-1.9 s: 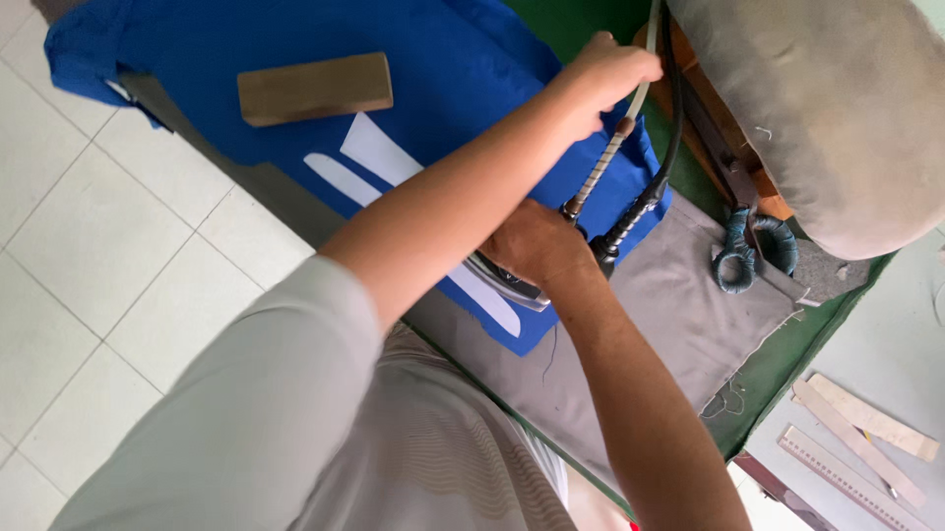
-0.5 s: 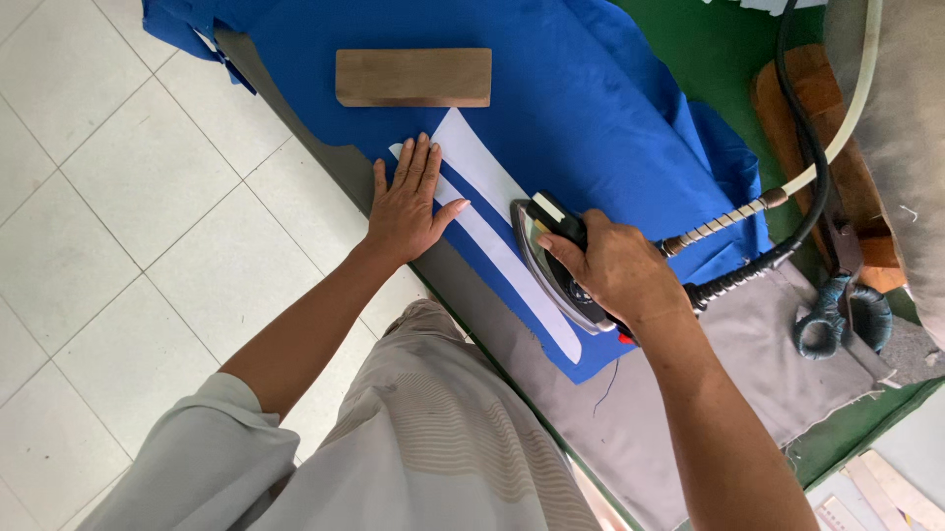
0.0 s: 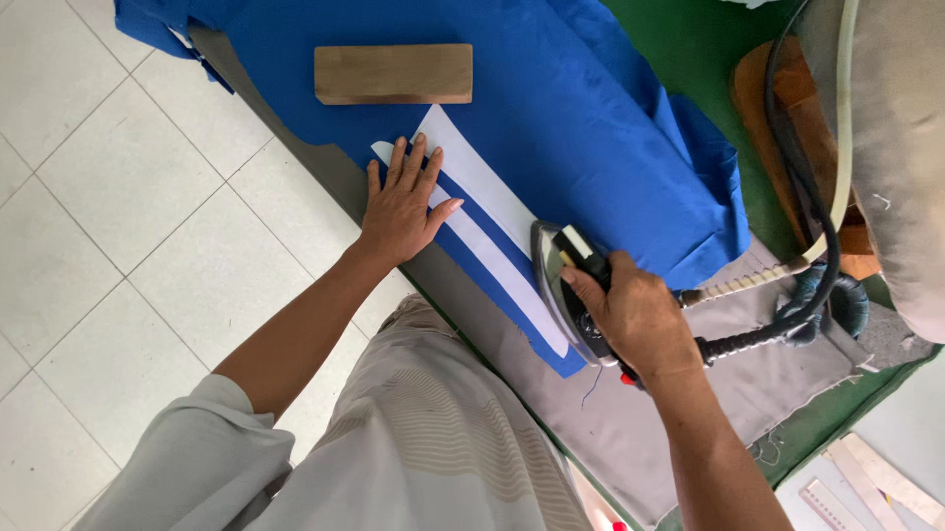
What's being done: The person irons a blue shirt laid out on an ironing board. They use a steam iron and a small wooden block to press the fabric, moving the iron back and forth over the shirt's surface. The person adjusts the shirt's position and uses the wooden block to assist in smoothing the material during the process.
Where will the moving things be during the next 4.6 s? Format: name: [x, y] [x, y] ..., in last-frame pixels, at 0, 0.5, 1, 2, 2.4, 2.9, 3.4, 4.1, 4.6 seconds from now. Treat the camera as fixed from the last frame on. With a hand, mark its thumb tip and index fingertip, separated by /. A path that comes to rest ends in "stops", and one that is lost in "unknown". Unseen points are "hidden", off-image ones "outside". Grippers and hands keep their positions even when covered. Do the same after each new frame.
black and silver steam iron: [586, 301] [612, 223] [564, 296] [456, 166] [432, 129] [412, 107] [406, 99] [459, 142] [458, 146]
rectangular wooden block: [393, 74] [393, 74] [393, 74] [396, 55] [337, 38] stops
left hand: [459, 199]/[439, 148] [452, 190]/[430, 144] [437, 182]/[415, 142] [397, 84]/[393, 32] [365, 127]/[347, 87] [392, 164]/[354, 114] [392, 164]/[355, 115] [399, 147]/[399, 138] [412, 141]/[397, 132]
right hand: [571, 268]/[606, 279] [618, 154]/[648, 185] [551, 269]/[588, 273] [414, 123]/[467, 136] [381, 83]/[437, 95] [353, 57]/[412, 72] [345, 49]/[407, 66] [423, 77]/[477, 100] [420, 83]/[477, 108]

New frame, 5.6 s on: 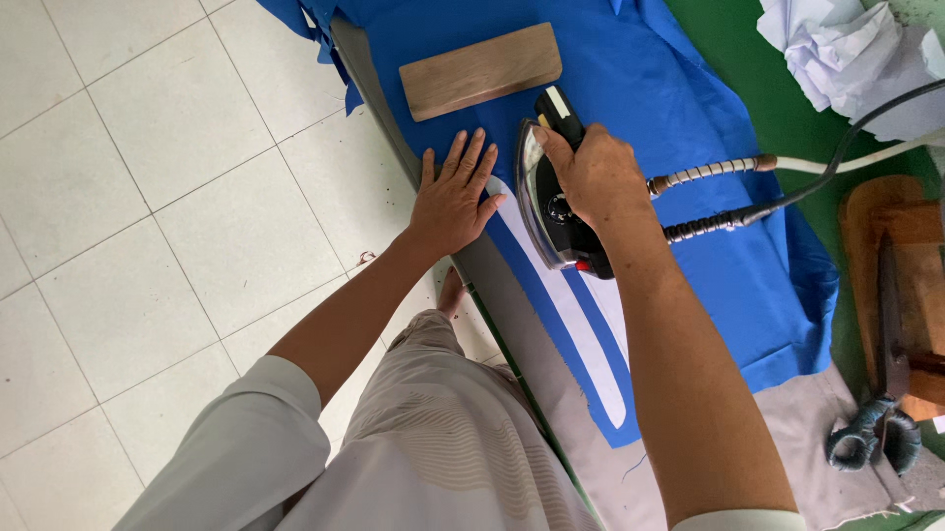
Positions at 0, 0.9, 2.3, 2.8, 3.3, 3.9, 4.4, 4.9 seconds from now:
black and silver steam iron: [564, 192] [574, 260] [566, 189] [584, 244] [635, 338] [688, 422] [684, 414] [623, 311]
rectangular wooden block: [480, 71] [480, 71] [480, 71] [480, 71] [539, 150] [597, 287] [575, 212] [521, 125]
left hand: [504, 193]/[497, 146] [498, 190]/[491, 144] [505, 193]/[498, 145] [502, 117]/[488, 58] [515, 166]/[569, 146] [574, 294]/[635, 290] [555, 237]/[607, 206] [530, 164]/[542, 91]
right hand: [547, 125]/[580, 153] [544, 210]/[583, 228] [548, 125]/[586, 149] [565, 191]/[602, 220] [624, 300]/[654, 324] [707, 383]/[720, 413] [689, 384]/[707, 405] [606, 263]/[633, 292]

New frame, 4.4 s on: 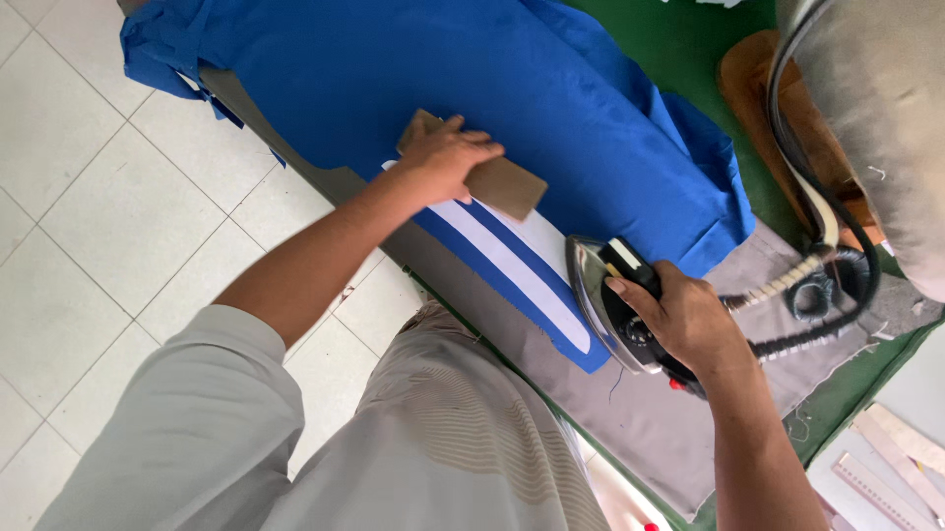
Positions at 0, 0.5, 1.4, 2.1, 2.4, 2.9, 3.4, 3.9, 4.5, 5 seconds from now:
black and silver steam iron: [628, 311] [529, 233] [492, 177] [650, 317] [660, 352] [720, 402] [662, 291] [578, 259] [562, 164] [594, 294]
rectangular wooden block: [472, 165] [397, 105] [378, 50] [537, 236] [541, 260] [637, 272] [514, 182] [421, 83] [407, 47] [407, 47]
left hand: [465, 195]/[501, 150] [418, 136]/[407, 68] [389, 81]/[384, 18] [527, 266]/[564, 239] [533, 287]/[572, 262] [631, 303]/[664, 261] [513, 219]/[541, 175] [430, 118]/[437, 61] [466, 111]/[483, 80] [503, 195]/[524, 188]
right hand: [619, 281]/[649, 297] [494, 193]/[537, 214] [472, 122]/[512, 157] [671, 261]/[680, 303] [671, 307]/[687, 339] [758, 358]/[749, 403] [697, 240]/[701, 280] [543, 242]/[581, 254] [538, 140]/[569, 134] [582, 298]/[606, 289]

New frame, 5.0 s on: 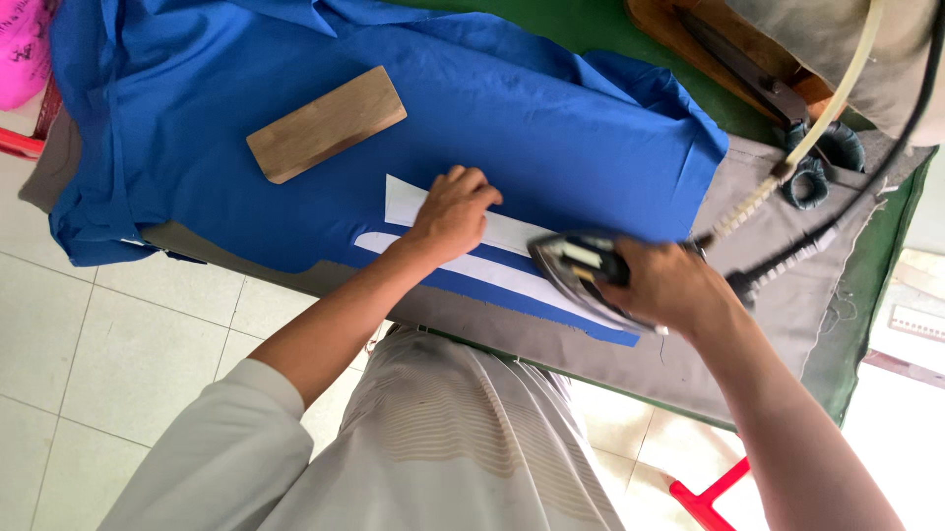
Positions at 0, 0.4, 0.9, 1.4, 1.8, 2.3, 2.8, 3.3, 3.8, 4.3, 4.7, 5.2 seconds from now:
black and silver steam iron: [608, 280] [617, 282] [587, 257] [463, 211] [415, 176] [398, 177] [394, 191] [388, 204] [389, 238] [398, 210] [414, 206] [419, 208]
left hand: [479, 217]/[495, 202] [494, 220]/[501, 218] [448, 204]/[460, 196] [388, 235]/[345, 189] [393, 234]/[341, 188] [388, 237]/[329, 194] [386, 238]/[320, 202] [369, 236]/[317, 205] [338, 223]/[314, 186] [345, 221]/[317, 185] [375, 241]/[370, 219] [388, 241]/[383, 221]
right hand: [599, 290]/[617, 270] [607, 292]/[624, 274] [569, 264]/[583, 244] [434, 215]/[450, 194] [382, 174]/[403, 155] [367, 172]/[387, 154] [362, 188]/[378, 168] [355, 203]/[376, 181] [342, 245]/[387, 240] [349, 205]/[391, 206] [378, 183]/[420, 183] [388, 188]/[427, 189]

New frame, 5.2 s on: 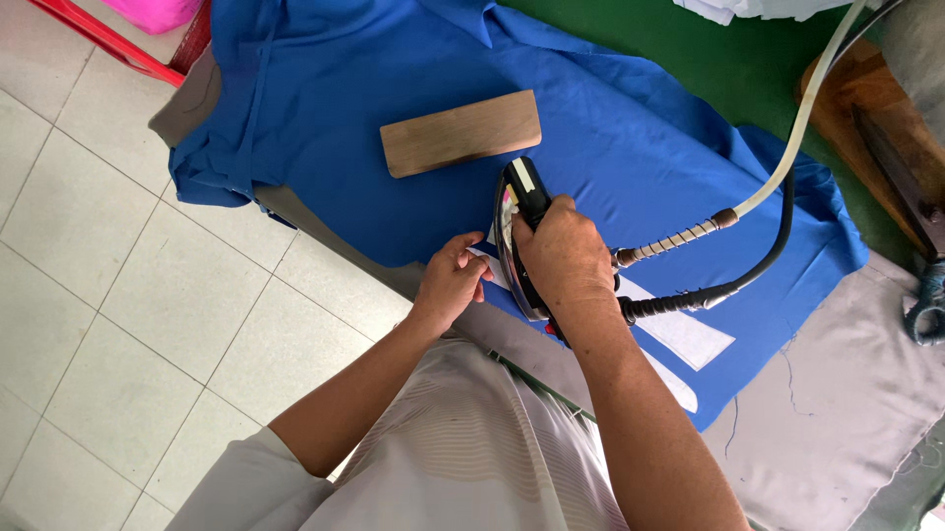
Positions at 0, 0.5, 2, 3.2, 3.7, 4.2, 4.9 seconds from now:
black and silver steam iron: [537, 246] [535, 247] [503, 242] [560, 257] [608, 288] [699, 349] [733, 400]
rectangular wooden block: [461, 133] [461, 133] [461, 133] [469, 124] [465, 214] [545, 257] [603, 298]
left hand: [483, 260]/[480, 237] [486, 259]/[483, 238] [454, 245]/[440, 201] [500, 150]/[494, 90] [483, 244]/[507, 196] [549, 292]/[587, 266] [605, 337]/[648, 311]
right hand: [515, 220]/[549, 227] [515, 218]/[550, 226] [472, 213]/[510, 220] [533, 233]/[565, 239] [589, 261]/[623, 272] [700, 317]/[729, 334] [746, 367]/[766, 383]

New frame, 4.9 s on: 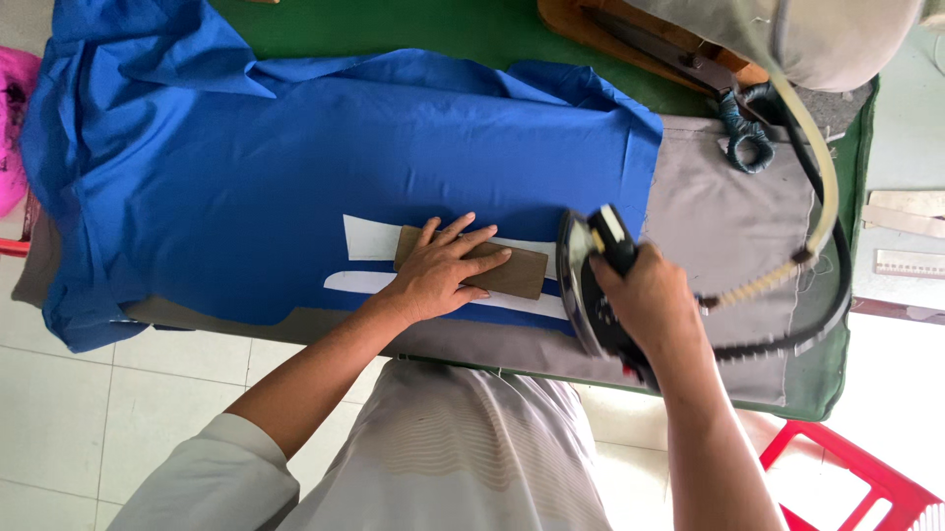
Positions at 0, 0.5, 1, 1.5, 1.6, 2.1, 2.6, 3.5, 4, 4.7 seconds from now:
black and silver steam iron: [605, 295] [668, 356] [624, 312] [553, 225] [528, 240] [386, 224] [341, 219] [317, 307] [289, 294] [339, 301]
rectangular wooden block: [471, 261] [547, 255] [457, 193] [295, 174] [275, 183] [245, 189] [243, 190] [240, 186] [239, 188] [220, 227]
left hand: [488, 294]/[510, 254] [565, 283]/[585, 241] [480, 222]/[491, 174] [329, 189]/[308, 142] [313, 196]/[288, 150] [288, 199]/[257, 158] [270, 191]/[258, 157] [272, 198]/[258, 156] [281, 203]/[259, 155] [257, 250]/[233, 189]
right hand: [595, 260]/[629, 267] [659, 329]/[689, 342] [607, 313]/[636, 302] [533, 229]/[549, 204] [511, 249]/[524, 225] [352, 231]/[367, 213] [292, 225]/[325, 209] [269, 334]/[304, 312] [238, 313]/[277, 293] [296, 325]/[333, 306]

